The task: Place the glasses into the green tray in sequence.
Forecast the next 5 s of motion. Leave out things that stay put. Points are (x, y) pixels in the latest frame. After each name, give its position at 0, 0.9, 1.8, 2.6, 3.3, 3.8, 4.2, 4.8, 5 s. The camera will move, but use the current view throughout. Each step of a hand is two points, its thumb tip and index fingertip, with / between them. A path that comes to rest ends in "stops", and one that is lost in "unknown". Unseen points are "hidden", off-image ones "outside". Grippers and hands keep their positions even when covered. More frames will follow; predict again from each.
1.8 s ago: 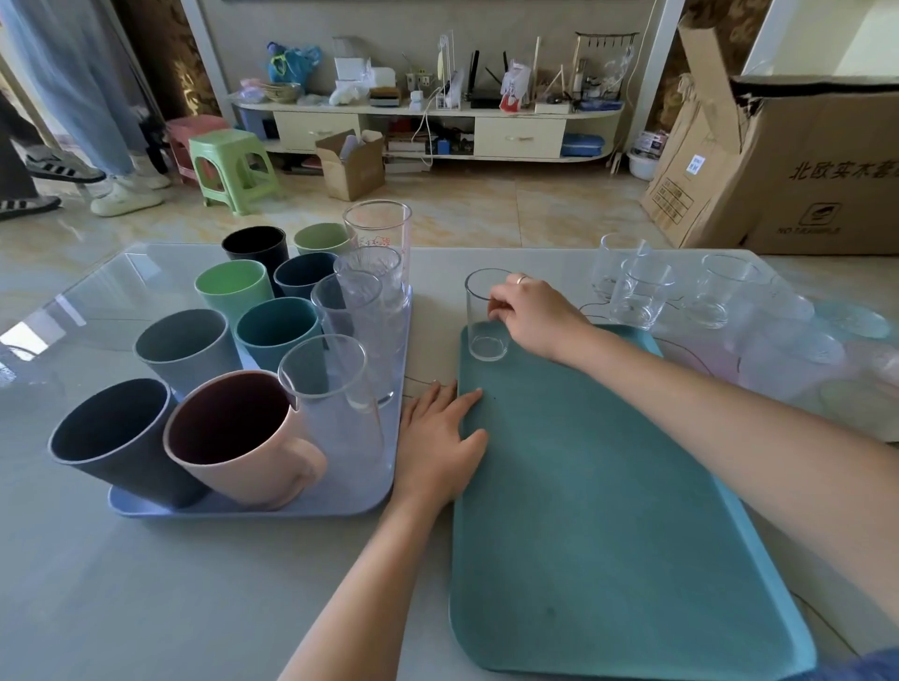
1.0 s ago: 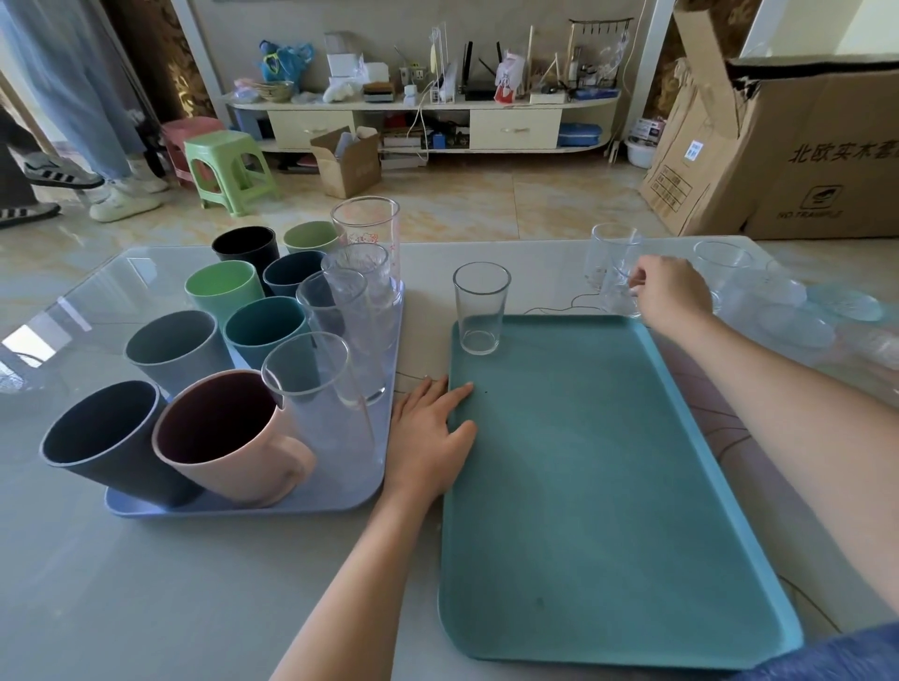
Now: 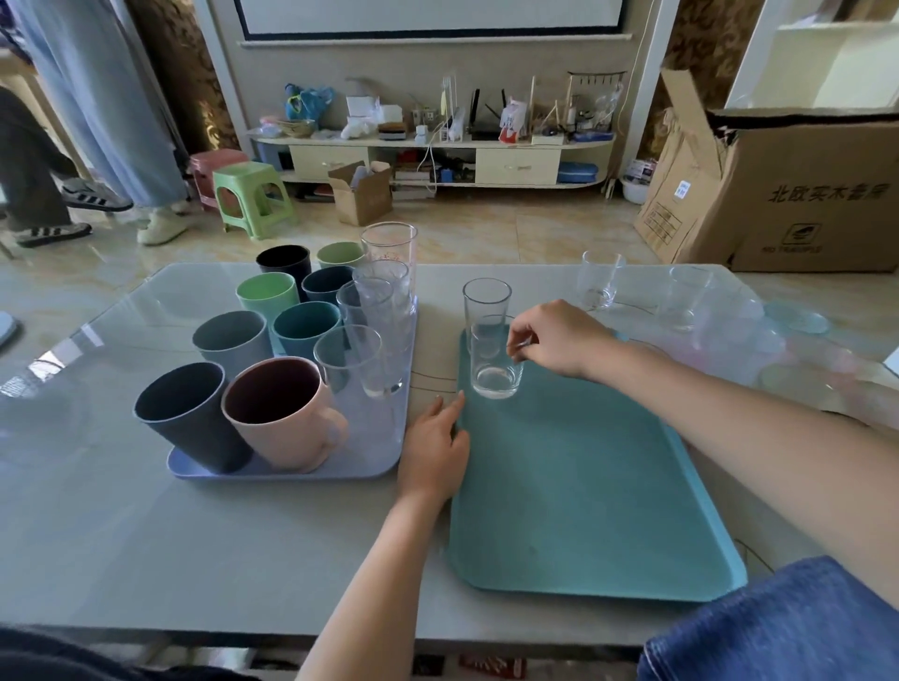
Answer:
clear drinking glass: (600, 279) (594, 278) (583, 354) (488, 418) (491, 406) stops
clear drinking glass: (684, 295) (684, 295) (684, 295) (684, 295) (671, 289) (653, 282) (614, 379) (494, 493) (492, 490)
left hand: (453, 431)/(460, 389) (455, 425)/(464, 396) (461, 430)/(461, 385) (458, 427)/(464, 408) (457, 416)/(472, 396) (455, 418)/(463, 387) (454, 433)/(456, 398) (456, 456)/(456, 420) (456, 455)/(453, 419)
right hand: (523, 350)/(511, 355) (586, 292)/(595, 253) (585, 363)/(594, 368) (500, 433)/(491, 423) (652, 294)/(679, 268) (652, 280)/(645, 282) (634, 377)/(624, 388) (522, 512)/(513, 524) (506, 521)/(491, 513)

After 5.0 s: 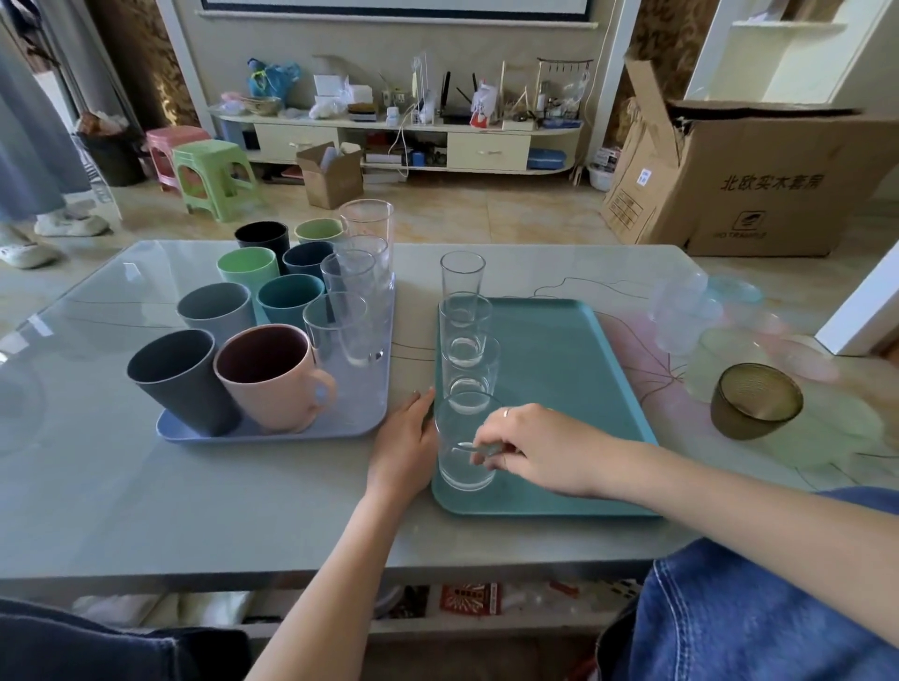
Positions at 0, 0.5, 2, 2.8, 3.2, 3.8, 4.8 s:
frosted white glass: (687, 324) (687, 324) (638, 310) (502, 286) (509, 285) stops
light green textured glass: (721, 362) (721, 362) (721, 362) (721, 362) (712, 363) (701, 364) (532, 319)
right hand: (484, 462)/(470, 457) (637, 429)/(676, 439) (664, 295)/(647, 294) (528, 280)/(508, 281) (586, 250)/(561, 245) (710, 350)/(691, 355) (554, 311)/(528, 323)

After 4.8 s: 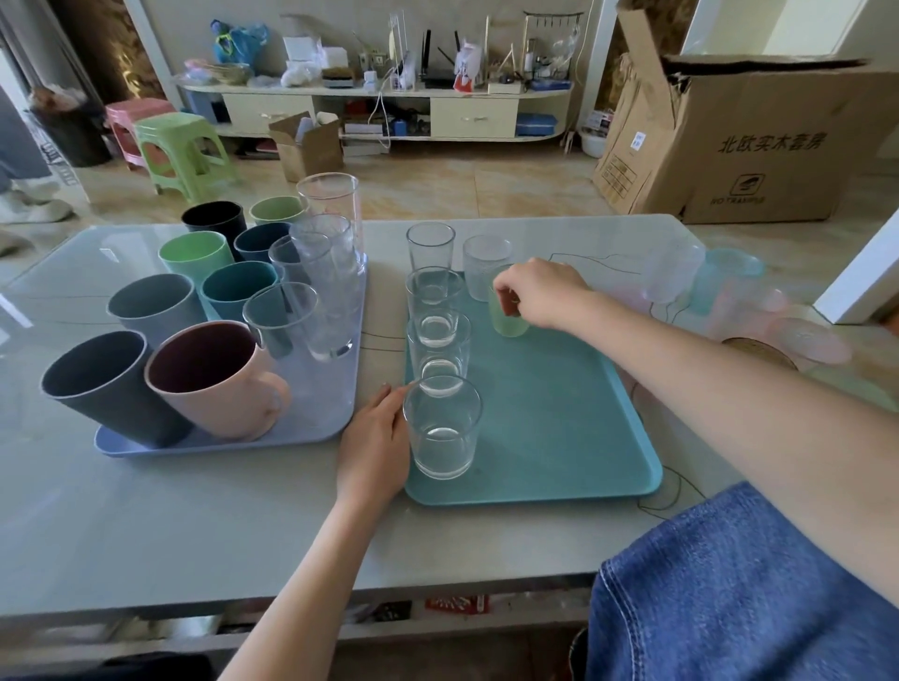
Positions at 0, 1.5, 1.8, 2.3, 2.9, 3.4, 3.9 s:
olive brown textured glass: (756, 359) (742, 386) (584, 343) (525, 356) stops
light green textured glass: (850, 393) (850, 393) (850, 393) (850, 393) (850, 393) (884, 438) (719, 392)
left hand: (397, 405)/(414, 376) (400, 406)/(413, 383) (403, 405)/(414, 383) (405, 403)/(415, 385) (406, 402)/(415, 383) (403, 404)/(415, 406) (400, 405)/(417, 398)
right hand: (535, 294)/(508, 308) (725, 370)/(727, 367) (619, 321)/(621, 332) (557, 354)/(547, 364) (748, 371)/(762, 362) (802, 406)/(866, 419) (725, 385)/(747, 372)

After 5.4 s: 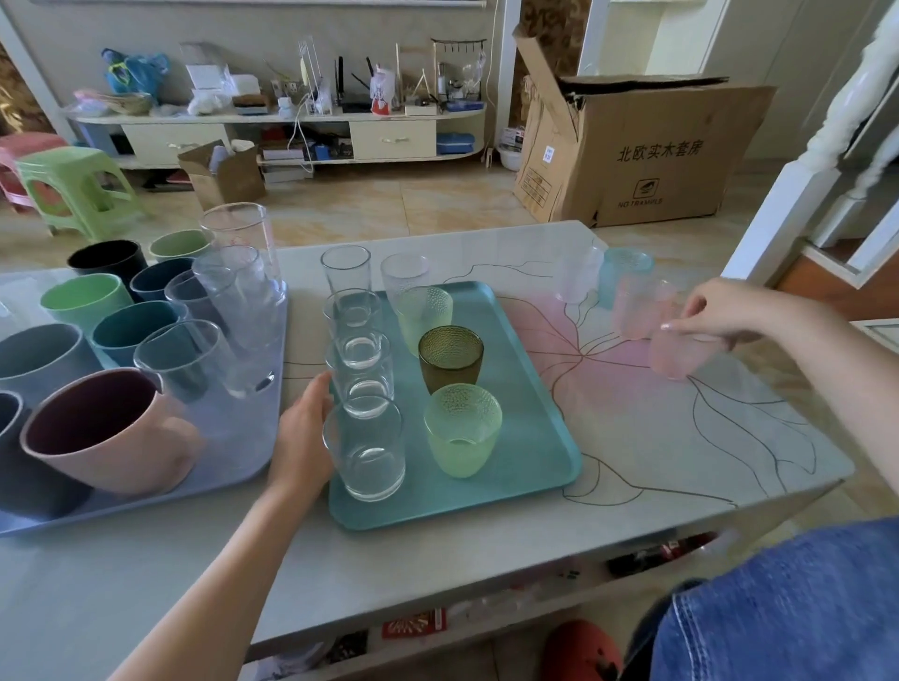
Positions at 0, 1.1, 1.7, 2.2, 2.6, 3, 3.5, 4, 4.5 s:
pink textured glass: (684, 345) (470, 263) (469, 279) stops
pink textured glass: (642, 307) (642, 307) (642, 307) (640, 308) (606, 312) (477, 298) stops
left hand: (354, 421)/(346, 387) (347, 392)/(343, 391) (346, 395)/(348, 383) (348, 398)/(351, 385) (349, 398)/(352, 382) (350, 397)/(354, 384) (346, 396)/(351, 384) (346, 401)/(351, 396) (351, 395)/(346, 393)
right hand: (661, 327)/(691, 333) (487, 268)/(480, 275) (490, 282)/(477, 253) (623, 289)/(648, 276) (625, 296)/(616, 301) (495, 290)/(491, 295) (503, 272)/(503, 249) (604, 274)/(623, 246) (625, 283)/(622, 260)

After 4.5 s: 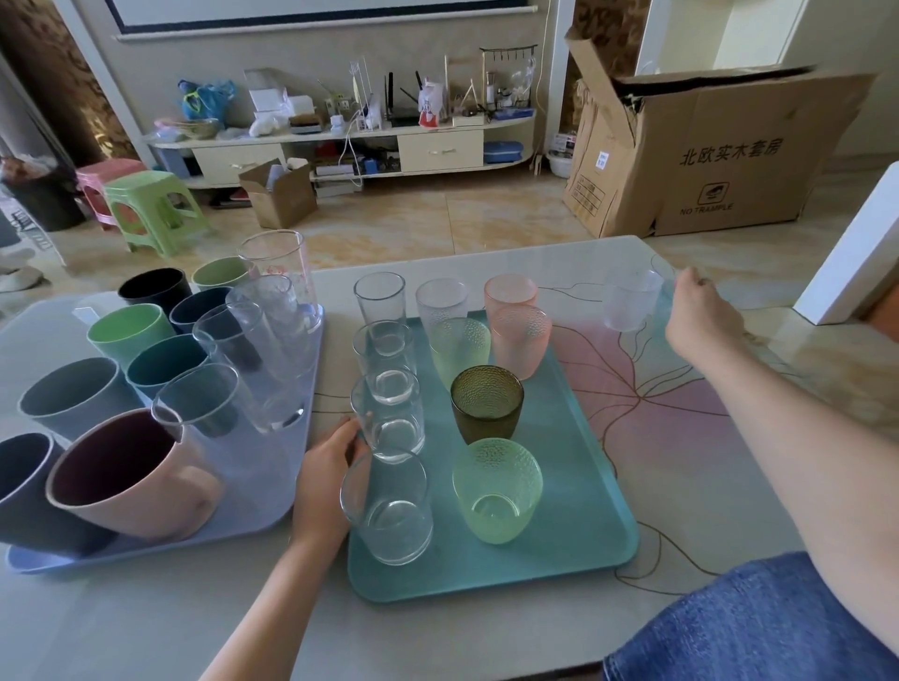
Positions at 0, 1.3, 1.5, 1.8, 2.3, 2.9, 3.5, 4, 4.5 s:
teal green tray: (475, 444) (475, 444) (475, 444) (475, 444) (475, 444) (475, 444) (475, 444) (484, 440) (523, 402)
light blue textured glass: (670, 295) (544, 392) stops
frosted white glass: (631, 299) (631, 299) (625, 299) (624, 296) (608, 335) (569, 460) stops
left hand: (377, 438)/(373, 434) (368, 441)/(370, 438) (375, 438)/(375, 429) (374, 433)/(372, 429) (372, 437)/(377, 429) (367, 444)/(375, 421) (367, 438)/(369, 417) (380, 436)/(382, 399) (416, 399)/(417, 366)
right hand: (693, 314)/(689, 287) (618, 298)/(614, 257) (622, 312)/(632, 262) (628, 319)/(629, 305) (621, 332)/(618, 336) (594, 468)/(592, 472) (613, 477)/(640, 495) (616, 480)/(643, 494) (639, 449)/(664, 463)

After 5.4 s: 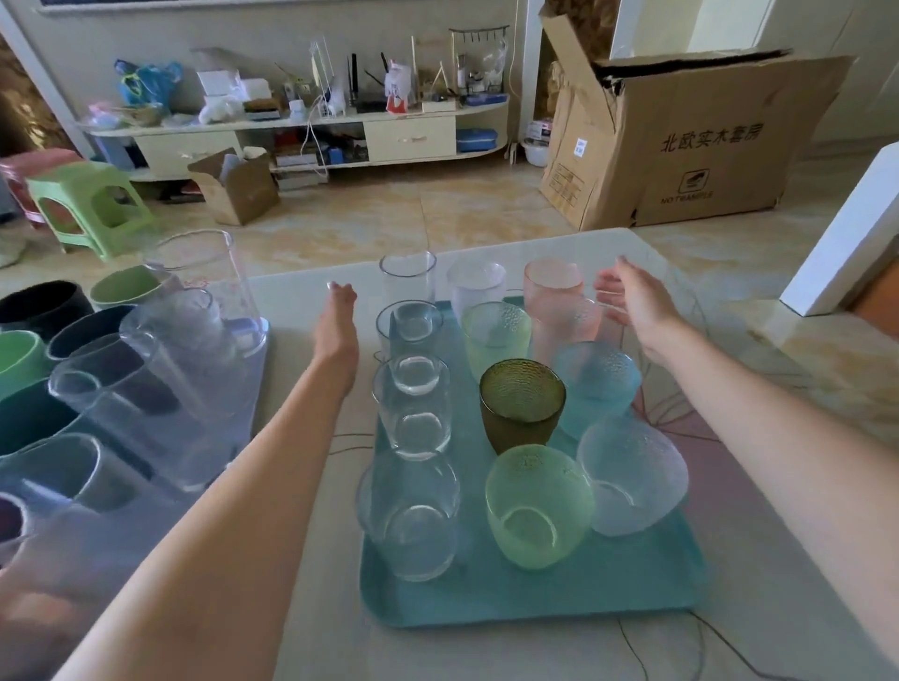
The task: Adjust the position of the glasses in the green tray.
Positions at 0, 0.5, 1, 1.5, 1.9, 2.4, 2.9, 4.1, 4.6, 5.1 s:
clear drinking glass: (410, 293) (414, 291) (423, 291) (424, 290) (424, 289) (432, 297) stops
clear drinking glass: (412, 347) (412, 347) (427, 344) (428, 343) (427, 348) (427, 348) (429, 352) (422, 363) stops
clear drinking glass: (412, 515) (412, 515) (428, 508) (429, 507) (428, 511) (428, 511) (428, 511) (434, 477) (431, 470) (429, 471)
light green textured glass: (538, 507) (538, 507) (538, 507) (538, 507) (538, 507) (538, 507) (538, 507) hidden hidden (524, 471)
pink textured glass: (552, 286) (543, 287) (540, 287) (538, 287) (538, 287) (549, 297) (552, 298) (547, 310) stops
pink textured glass: (565, 326) (563, 326) (562, 325) (564, 326) (571, 335) (571, 335) (574, 339) (574, 348) stops
frosted white glass: (629, 476) (632, 476) (625, 477) (622, 477) (627, 485) (627, 485) (627, 485) hidden hidden (615, 442)
left hand: (336, 287)/(354, 290) (367, 271)/(396, 266) (384, 263)/(418, 267) (382, 262)/(421, 267) (403, 245)/(448, 271) (423, 253)/(465, 285) (381, 282)/(416, 289) (388, 459)/(364, 411) (385, 459)/(381, 406) (380, 451)/(385, 405)
right hand: (616, 257)/(591, 278) (584, 248)/(549, 259) (584, 254)/(549, 262) (588, 252)/(552, 262) (554, 225)/(507, 267) (547, 236)/(510, 285) (609, 245)/(556, 274) unknown

